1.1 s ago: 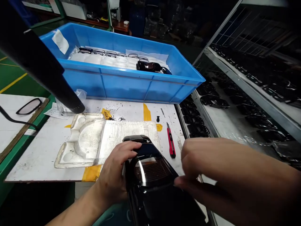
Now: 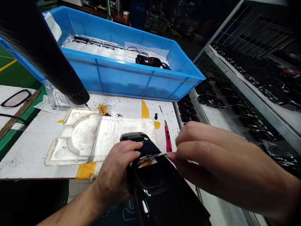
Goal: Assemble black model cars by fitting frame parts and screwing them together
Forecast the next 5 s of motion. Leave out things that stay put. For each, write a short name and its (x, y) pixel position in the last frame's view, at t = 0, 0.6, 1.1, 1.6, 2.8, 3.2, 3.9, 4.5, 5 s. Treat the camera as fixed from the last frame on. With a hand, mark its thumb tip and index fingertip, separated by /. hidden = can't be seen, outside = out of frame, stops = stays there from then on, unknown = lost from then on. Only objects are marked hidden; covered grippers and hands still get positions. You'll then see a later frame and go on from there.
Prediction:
black model car body: (158, 185) (165, 158) (169, 152) (153, 160) (142, 169) (149, 163) (146, 169) (135, 142) (133, 141)
tinted model car rear window: (151, 159) (160, 133) (165, 128) (145, 143) (139, 157) (145, 147) (143, 146) (136, 152) (136, 151)
left hand: (141, 172)/(144, 154) (150, 149)/(153, 130) (153, 145)/(158, 129) (136, 148)/(140, 131) (133, 162)/(138, 140) (139, 152)/(142, 134) (135, 157)/(138, 139) (119, 168)/(127, 143) (142, 146)/(132, 129)
right hand: (178, 160)/(175, 165) (153, 138)/(149, 130) (156, 138)/(154, 121) (231, 179)/(166, 130) (151, 129)/(144, 139) (168, 153)/(160, 126) (159, 141)/(149, 126) (143, 148)/(144, 136) (136, 146)/(127, 130)

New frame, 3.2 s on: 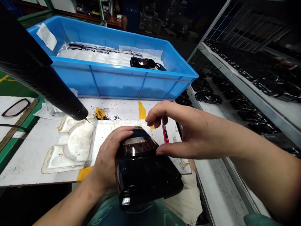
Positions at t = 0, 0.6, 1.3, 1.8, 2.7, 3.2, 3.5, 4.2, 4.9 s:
black model car body: (143, 162) (141, 168) (132, 143) (131, 142) (132, 143) (130, 144) (127, 142) (126, 140) (128, 140)
tinted model car rear window: (139, 147) (138, 146) (133, 153) (134, 151) (135, 149) (130, 152) (127, 152) (128, 149) (130, 151)
left hand: (135, 153)/(136, 134) (131, 157)/(133, 139) (117, 169)/(123, 144) (140, 146)/(130, 130) (138, 143)/(130, 132) (133, 161)/(119, 138) (133, 169)/(123, 144) (140, 166)/(125, 149) (136, 169)/(125, 144)
right hand: (160, 152)/(150, 126) (151, 141)/(142, 127) (140, 148)/(141, 137) (134, 147)/(125, 132) (137, 144)/(125, 133) (138, 150)/(138, 144) (131, 167)/(137, 170) (129, 145)/(124, 135) (134, 157)/(133, 136)

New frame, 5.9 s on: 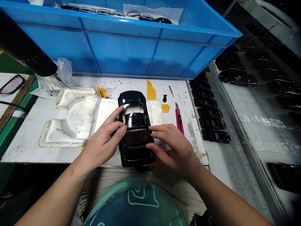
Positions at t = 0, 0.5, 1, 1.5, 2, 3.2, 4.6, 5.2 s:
black model car body: (136, 127) (132, 127) (135, 127) (135, 127) (135, 126) (136, 130) (131, 123) (132, 123)
left hand: (126, 129)/(128, 132) (134, 145)/(129, 130) (141, 136)/(130, 130) (136, 131)/(132, 126) (136, 131)/(132, 127) (135, 152)/(124, 124) (147, 148)/(126, 110) (145, 150)/(125, 109)
right hand: (150, 145)/(151, 138) (140, 140)/(135, 127) (139, 131)/(136, 119) (142, 130)/(130, 120) (140, 131)/(132, 122) (154, 145)/(159, 147) (132, 130)/(131, 115) (135, 131)/(135, 111)

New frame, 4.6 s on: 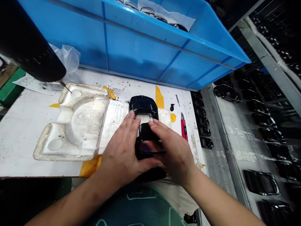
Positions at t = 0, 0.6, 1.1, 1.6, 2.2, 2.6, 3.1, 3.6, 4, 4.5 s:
black model car body: (147, 135) (148, 136) (147, 135) (148, 137) (150, 141) (149, 139) (149, 138) (145, 135) (141, 135) (145, 140)
tinted model car rear window: (150, 148) (152, 149) (150, 147) (149, 146) (151, 152) (149, 149) (150, 149) (147, 149) stops
left hand: (163, 165)/(140, 119) (161, 167)/(138, 118) (163, 167)/(141, 119) (160, 162)/(141, 117) (150, 158)/(139, 129) (146, 155)/(138, 138) (144, 151)/(140, 139) (147, 154)/(139, 136) (146, 191)/(134, 144) (143, 198)/(139, 142)
right hand: (147, 143)/(149, 128) (149, 145)/(155, 125) (150, 142)/(146, 128) (148, 141)/(146, 128) (156, 186)/(164, 157) (177, 157)/(171, 147) (159, 140)/(159, 124) (163, 154)/(167, 154) (154, 188)/(165, 150) (141, 224)/(147, 146)

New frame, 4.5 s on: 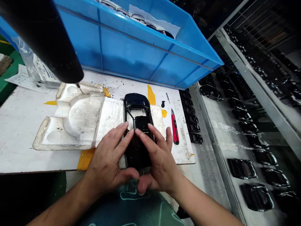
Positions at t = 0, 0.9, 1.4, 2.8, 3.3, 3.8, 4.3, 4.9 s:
black model car body: (139, 129) (144, 132) (142, 130) (144, 134) (143, 131) (142, 128) (142, 130) (152, 135)
tinted model car rear window: (141, 140) (144, 141) hidden (147, 143) (145, 136) (145, 135) (142, 140) (152, 142)
left hand: (139, 179)/(134, 131) (142, 151)/(131, 126) (153, 133)/(137, 125) (143, 158)/(133, 126) (149, 146)/(135, 137) (153, 150)/(135, 136) (146, 144)/(134, 132) (145, 124)/(144, 133)
right hand: (138, 196)/(141, 133) (167, 166)/(161, 133) (149, 129)/(152, 127) (157, 157)/(159, 159) (143, 132)/(144, 119) (143, 130)/(144, 117) (148, 182)/(145, 146) (152, 182)/(164, 131)

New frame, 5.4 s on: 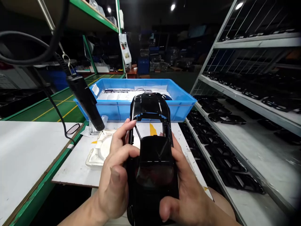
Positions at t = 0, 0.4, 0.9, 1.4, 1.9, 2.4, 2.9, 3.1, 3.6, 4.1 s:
black model car body: (152, 157) (151, 160) (159, 154) (164, 151) (156, 153) (157, 163) (164, 178) (161, 175) (165, 194) (167, 198)
tinted model car rear window: (154, 176) (154, 180) (164, 177) (164, 176) (156, 167) (156, 157) (160, 157) (156, 152) (156, 161) (157, 169)
left hand: (118, 166)/(146, 163) (115, 188)/(148, 163) (158, 200)/(134, 141) (152, 179)/(139, 141) (142, 162)/(139, 141) (144, 163)/(143, 140) (144, 212)/(145, 137) (136, 182)/(143, 135) unknown

